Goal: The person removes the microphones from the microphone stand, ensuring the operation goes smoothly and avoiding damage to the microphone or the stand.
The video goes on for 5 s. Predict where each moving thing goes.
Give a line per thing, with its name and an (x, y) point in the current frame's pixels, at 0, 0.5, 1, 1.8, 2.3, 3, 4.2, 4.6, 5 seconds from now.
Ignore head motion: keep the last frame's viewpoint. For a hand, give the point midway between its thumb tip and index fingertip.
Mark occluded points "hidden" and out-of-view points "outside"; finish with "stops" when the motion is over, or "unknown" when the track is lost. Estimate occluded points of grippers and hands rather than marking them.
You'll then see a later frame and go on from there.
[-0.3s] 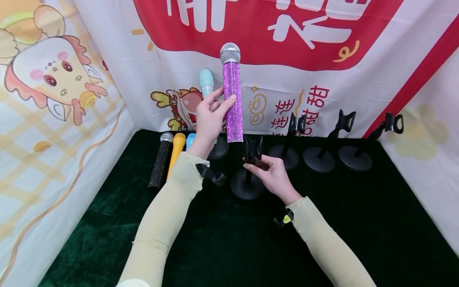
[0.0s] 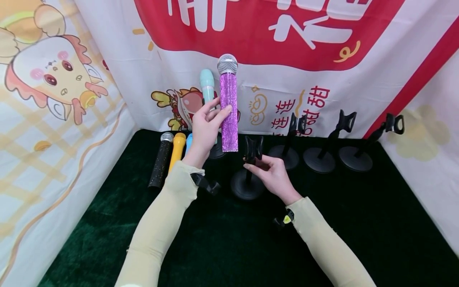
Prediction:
purple glitter microphone: (229, 104) (227, 124) (216, 134) (187, 139) (161, 138) (143, 155) (144, 162) stops
left hand: (223, 102) (222, 121) (211, 136) (180, 141) (156, 140) (139, 154) (140, 157) (142, 141) (179, 136)

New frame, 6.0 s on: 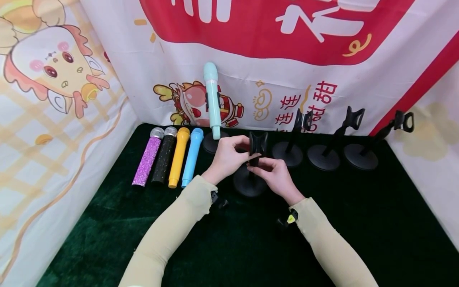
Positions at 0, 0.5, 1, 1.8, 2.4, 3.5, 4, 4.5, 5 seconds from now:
mint green microphone: (213, 100) (213, 100) (213, 100) (213, 100) (213, 100) (213, 100) (212, 104) (224, 121) (249, 140)
black microphone stand: (254, 166) (254, 165) (253, 165) (256, 153) (257, 128) stops
black microphone stand: (216, 137) (216, 137) (216, 137) (216, 137) (218, 137) (218, 138) (217, 141) (226, 156) (245, 172)
left hand: (254, 149) (254, 149) (252, 149) (209, 131) (210, 118) (212, 115) (212, 119) (226, 136) (244, 155)
right hand: (247, 165) (246, 165) (246, 167) (248, 155) (249, 132) (250, 131) (250, 132) (253, 140) (252, 165)

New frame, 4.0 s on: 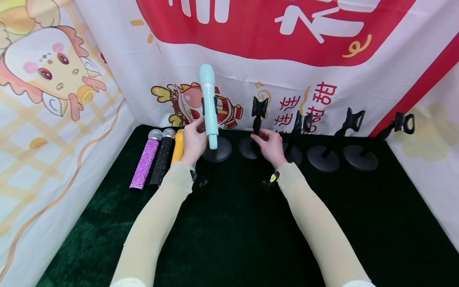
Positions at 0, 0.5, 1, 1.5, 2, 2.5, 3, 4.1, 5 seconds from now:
mint green microphone: (210, 106) (223, 123) (248, 142) (261, 150) (261, 150) (261, 150) (261, 150) (261, 148) (260, 134)
black microphone stand: (256, 129) (249, 145) stops
black microphone stand: (216, 143) (225, 159) (244, 175) (254, 177) stops
left hand: (211, 121) (225, 138) (243, 157) (255, 163) (242, 151) (249, 137) (257, 134) (257, 130) (257, 116)
right hand: (249, 133) (252, 142) (251, 167) (254, 174) (251, 170) (249, 166) stops

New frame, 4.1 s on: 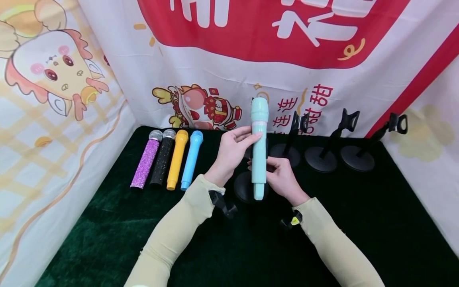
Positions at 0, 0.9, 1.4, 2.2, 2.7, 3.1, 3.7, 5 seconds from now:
mint green microphone: (259, 147) (258, 133) (259, 129) (258, 129) (258, 129) (258, 129) (258, 130) (258, 113)
left hand: (255, 130) (255, 116) (254, 111) (254, 122) (254, 127) (254, 129) (255, 134) (256, 115)

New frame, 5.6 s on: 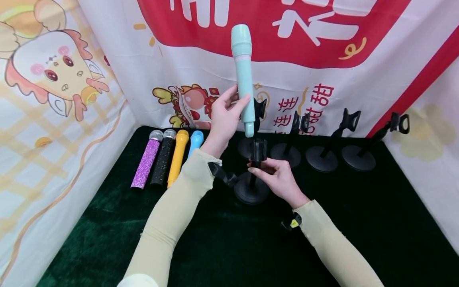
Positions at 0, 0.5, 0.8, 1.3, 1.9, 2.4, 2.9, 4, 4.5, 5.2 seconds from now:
mint green microphone: (245, 81) (233, 90) (227, 99) (216, 117) (199, 134) (179, 140) (147, 138) (125, 163) (125, 163) (121, 155)
black microphone stand: (254, 174) (254, 173) (254, 173) (254, 173) (254, 172) (254, 172) (254, 172) (254, 171) (243, 161) (227, 145)
left hand: (243, 89) (232, 98) (226, 106) (216, 122) (198, 139) (181, 145) (150, 144) (124, 164) (127, 162) (135, 149)
right hand: (247, 166) (247, 166) (247, 166) (247, 166) (247, 165) (247, 165) (247, 165) (248, 163) (237, 151) (221, 137)

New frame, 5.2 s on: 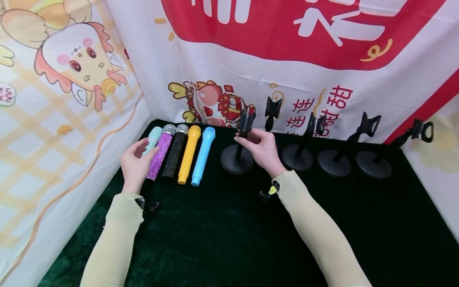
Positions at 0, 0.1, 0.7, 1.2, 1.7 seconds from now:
black microphone stand: (240, 143) (239, 142) (234, 131) (234, 128) (233, 127)
left hand: (150, 142) (157, 142) (196, 146) (209, 150) (220, 157)
right hand: (234, 135) (233, 133) (226, 121) (227, 117) (233, 124)

